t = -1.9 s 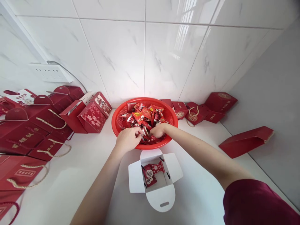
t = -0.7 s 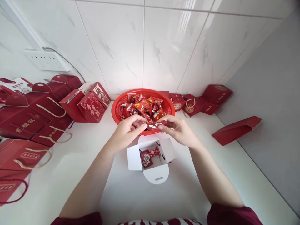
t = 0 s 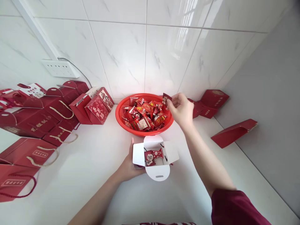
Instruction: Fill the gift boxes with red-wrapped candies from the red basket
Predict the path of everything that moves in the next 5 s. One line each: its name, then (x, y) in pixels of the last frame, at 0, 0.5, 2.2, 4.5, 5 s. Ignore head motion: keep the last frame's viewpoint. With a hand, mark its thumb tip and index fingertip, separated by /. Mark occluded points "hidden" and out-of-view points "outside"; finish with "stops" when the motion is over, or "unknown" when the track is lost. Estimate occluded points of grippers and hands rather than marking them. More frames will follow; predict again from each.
left hand: (150, 171)/(141, 139) (150, 172)/(151, 149) (151, 165)/(151, 147) (120, 114)/(118, 113) (137, 102)/(136, 101)
right hand: (169, 101)/(169, 101) (152, 125)/(147, 126) (176, 126)/(171, 128) (187, 122)/(183, 124) (195, 125)/(191, 126)

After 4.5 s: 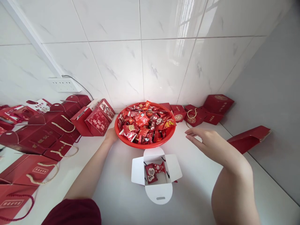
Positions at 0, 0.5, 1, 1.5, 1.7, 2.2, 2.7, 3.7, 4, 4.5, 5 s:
left hand: (121, 125)/(119, 124) (136, 114)/(136, 112) (134, 123)/(135, 116) (141, 134)/(140, 124) (135, 131)/(136, 123) (118, 119)/(118, 118) (119, 123)/(120, 125) (122, 116)/(121, 115) (124, 112)/(124, 110) (131, 124)/(132, 123) (129, 123)/(129, 118)
right hand: (188, 135)/(186, 136) (198, 139)/(193, 139) (186, 139)/(180, 142) (176, 149)/(172, 151) (180, 148)/(176, 149) (171, 146)/(169, 149) (175, 142)/(171, 145) (172, 144)/(168, 145) (172, 144)/(168, 145) (174, 144)/(171, 144) (177, 144)/(173, 145)

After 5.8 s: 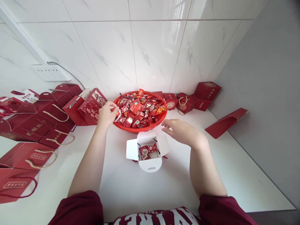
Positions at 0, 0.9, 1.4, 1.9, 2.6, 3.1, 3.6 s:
red gift box with red cord handle: (148, 151) (148, 151) (148, 151) (145, 153) (147, 155) (145, 161) outside
left hand: (118, 109)/(116, 108) (183, 160)/(177, 129) (163, 202)/(175, 194) (142, 167)/(141, 146) (144, 161)/(135, 140) (141, 168)/(143, 153) (144, 170)/(146, 150)

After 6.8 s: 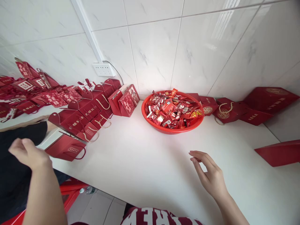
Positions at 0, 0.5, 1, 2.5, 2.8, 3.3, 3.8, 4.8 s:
small red gift box with rounded flap: (271, 100) (271, 100) (271, 100) (263, 72) (208, 135) (180, 155) (175, 150) (175, 153)
right hand: (194, 161)/(190, 156) (193, 161)/(189, 155) (233, 143)/(229, 134) (272, 78)/outside (220, 137)/(219, 126) (186, 170)/(187, 155) (179, 167)/(176, 152) (185, 166)/(182, 167)

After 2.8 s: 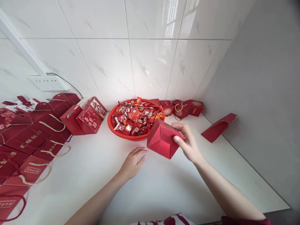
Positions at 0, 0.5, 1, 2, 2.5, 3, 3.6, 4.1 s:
small red gift box with rounded flap: (164, 139) (150, 164) (145, 163) (146, 168) (150, 167) (151, 169) (150, 164) (147, 156)
left hand: (146, 156)/(149, 153) (149, 168)/(143, 145) (133, 150)/(132, 163) (136, 161)/(129, 163) (137, 163)/(141, 165) (146, 190)/(140, 173) (152, 184)/(141, 148) (146, 169)/(139, 142)
right hand: (174, 137)/(173, 128) (158, 177)/(156, 162) (151, 176)/(146, 162) (156, 173)/(155, 175) (159, 153)/(154, 146) (151, 154)/(157, 160) (160, 138)/(153, 152) (160, 121)/(158, 124)

